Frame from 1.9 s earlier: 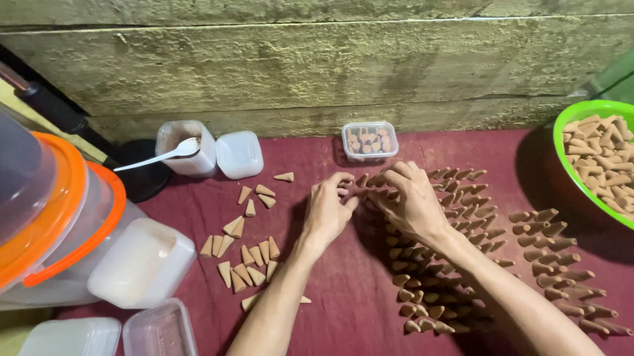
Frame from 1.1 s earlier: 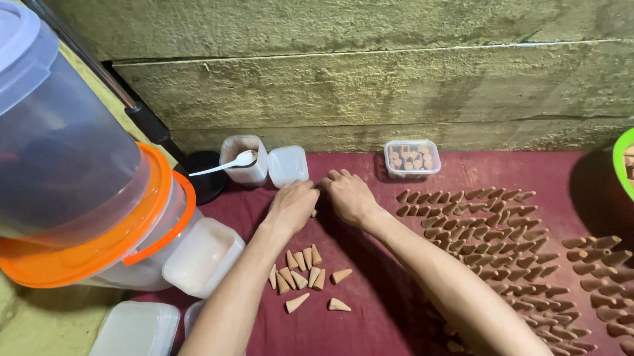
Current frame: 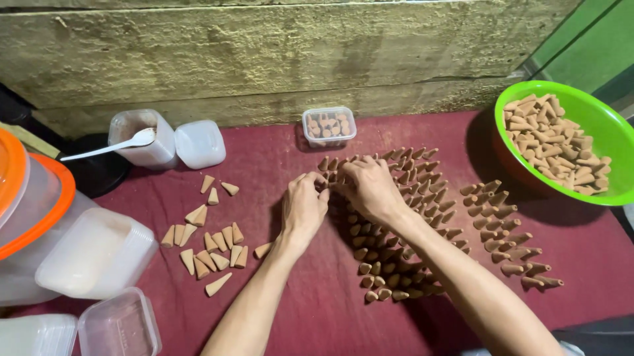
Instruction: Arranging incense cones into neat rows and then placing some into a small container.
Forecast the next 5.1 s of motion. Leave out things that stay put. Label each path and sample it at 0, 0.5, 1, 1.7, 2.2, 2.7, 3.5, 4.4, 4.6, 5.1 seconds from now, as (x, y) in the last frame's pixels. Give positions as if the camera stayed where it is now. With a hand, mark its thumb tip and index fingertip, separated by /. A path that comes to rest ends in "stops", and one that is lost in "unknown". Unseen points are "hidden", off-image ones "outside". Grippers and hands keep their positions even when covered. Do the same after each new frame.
tan incense cone: (230, 189) (230, 189) (230, 189) (230, 189) (233, 189) (232, 185) (281, 213) (354, 211) (357, 207) (344, 197)
tan incense cone: (228, 236) (228, 236) (228, 236) (228, 236) (228, 236) (228, 236) (230, 235) (308, 234) (315, 220) (323, 200)
left hand: (324, 191)/(324, 185) (327, 193)/(327, 187) (327, 195)/(326, 187) (304, 195)/(299, 181) (212, 188)/(208, 185) (219, 193)/(213, 197) (239, 241)/(239, 223) (330, 226)/(335, 217) (332, 214)/(336, 208) (328, 200)/(330, 192)
right hand: (344, 192)/(346, 183) (347, 191)/(349, 184) (345, 195)/(348, 186) (329, 192)/(330, 182) (248, 196)/(250, 185) (238, 187)/(244, 181) (288, 223)/(291, 215) (354, 218)/(351, 205) (360, 213)/(361, 203) (348, 205)/(349, 196)

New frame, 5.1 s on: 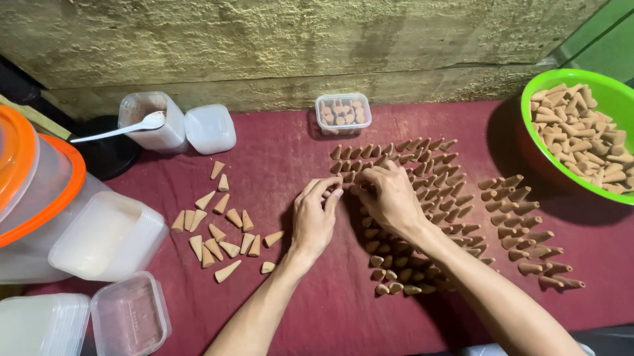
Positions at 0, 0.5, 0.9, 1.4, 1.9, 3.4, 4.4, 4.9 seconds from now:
tan incense cone: (247, 221) (247, 221) (247, 221) (247, 221) (247, 221) (247, 221) (249, 223) (327, 180)
tan incense cone: (247, 243) (247, 243) (247, 243) (247, 243) (247, 243) (252, 239) (244, 276) (281, 247)
left hand: (339, 190)/(341, 181) (345, 193)/(345, 183) (344, 192)/(346, 182) (343, 195)/(345, 183) (343, 195)/(345, 184) (251, 247)/(247, 245) (257, 278)/(253, 266) (291, 250)/(290, 244)
right hand: (359, 195)/(360, 186) (361, 195)/(363, 186) (357, 195)/(359, 187) (358, 197)/(358, 184) (360, 198)/(361, 183) (251, 254)/(262, 231) (250, 232)/(254, 230) (325, 191)/(326, 179)

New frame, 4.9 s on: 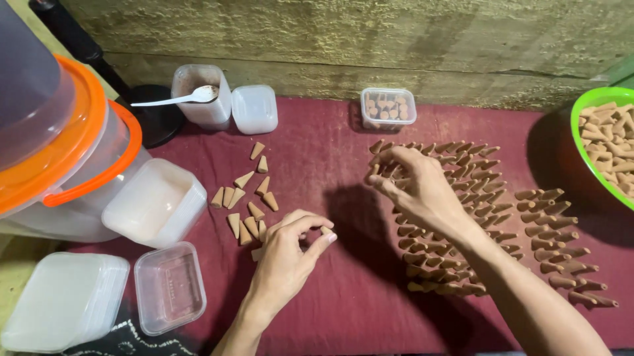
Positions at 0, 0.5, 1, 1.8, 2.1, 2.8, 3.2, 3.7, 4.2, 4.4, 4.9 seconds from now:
tan incense cone: (374, 170) (394, 188) (392, 189) (381, 183) (379, 183) (391, 184) hidden hidden hidden hidden hidden
tan incense cone: (325, 231) (374, 191) (371, 202) (370, 204) (369, 203) (377, 195) (378, 189) (379, 192) (410, 197) (478, 221) (601, 308)
left hand: (334, 235)/(333, 229) (380, 200)/(375, 185) (375, 205)/(376, 194) (374, 209)/(376, 200) (373, 210)/(376, 200) (380, 200)/(381, 190) (383, 198)/(382, 184) (381, 199)/(381, 190) (404, 204)/(414, 193) (469, 231)/(480, 214) (589, 326)/(609, 302)
right hand: (372, 181)/(373, 170) (399, 202)/(401, 191) (396, 200)/(400, 193) (387, 186)/(392, 181) (384, 185)/(389, 181) (399, 176)/(404, 169) (403, 182)/(407, 176) (401, 191)/(406, 186) (412, 204)/(416, 195) (481, 229)/(486, 220) (598, 312)/(600, 308)

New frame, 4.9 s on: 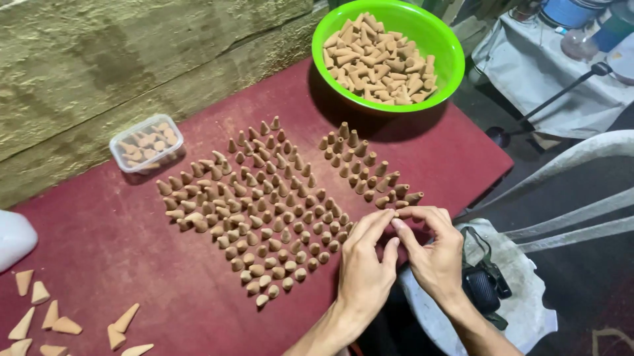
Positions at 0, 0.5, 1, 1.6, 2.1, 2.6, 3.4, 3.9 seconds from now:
left hand: (391, 240)/(394, 210) (383, 219)/(388, 203) (386, 215)/(385, 195) (390, 215)/(383, 198) (388, 218)/(384, 202) (381, 218)/(380, 196) (347, 269)/(348, 263) outside
right hand: (397, 220)/(397, 215) (391, 214)/(393, 208) (392, 215)/(395, 208) (393, 215)/(395, 210) (390, 218)/(395, 211) (389, 220)/(396, 213) (374, 242)/(385, 248) (200, 343)/(203, 339)

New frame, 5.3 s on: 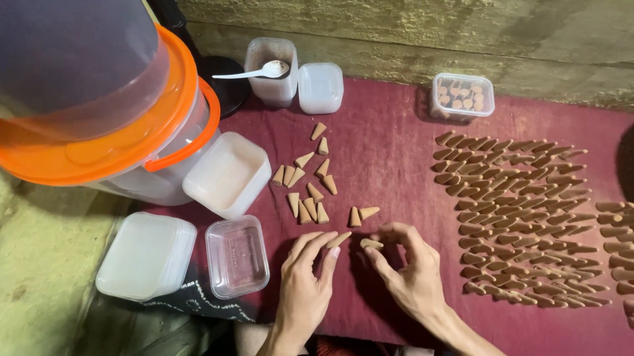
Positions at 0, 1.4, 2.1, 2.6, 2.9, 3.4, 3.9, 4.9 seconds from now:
long pale incense cone: (338, 240) (434, 177) (443, 186) (453, 190) (450, 192) stops
pale incense cone: (371, 243) (442, 187) (454, 189) (468, 197) (461, 200) (471, 196) (477, 193) (460, 191)
left hand: (335, 247)/(337, 232) (436, 184)/(431, 173) (445, 196)/(442, 183) (453, 217)/(459, 198) (444, 219)/(449, 200) (447, 216)/(448, 199) (448, 210)/(443, 189) (447, 196)/(445, 189)
right hand: (368, 253)/(380, 229) (453, 200)/(456, 188) (464, 200)/(475, 186) (461, 212)/(467, 202) (464, 212)/(469, 204) (470, 203)/(476, 195) (501, 194)/(508, 186) (465, 207)/(471, 197)

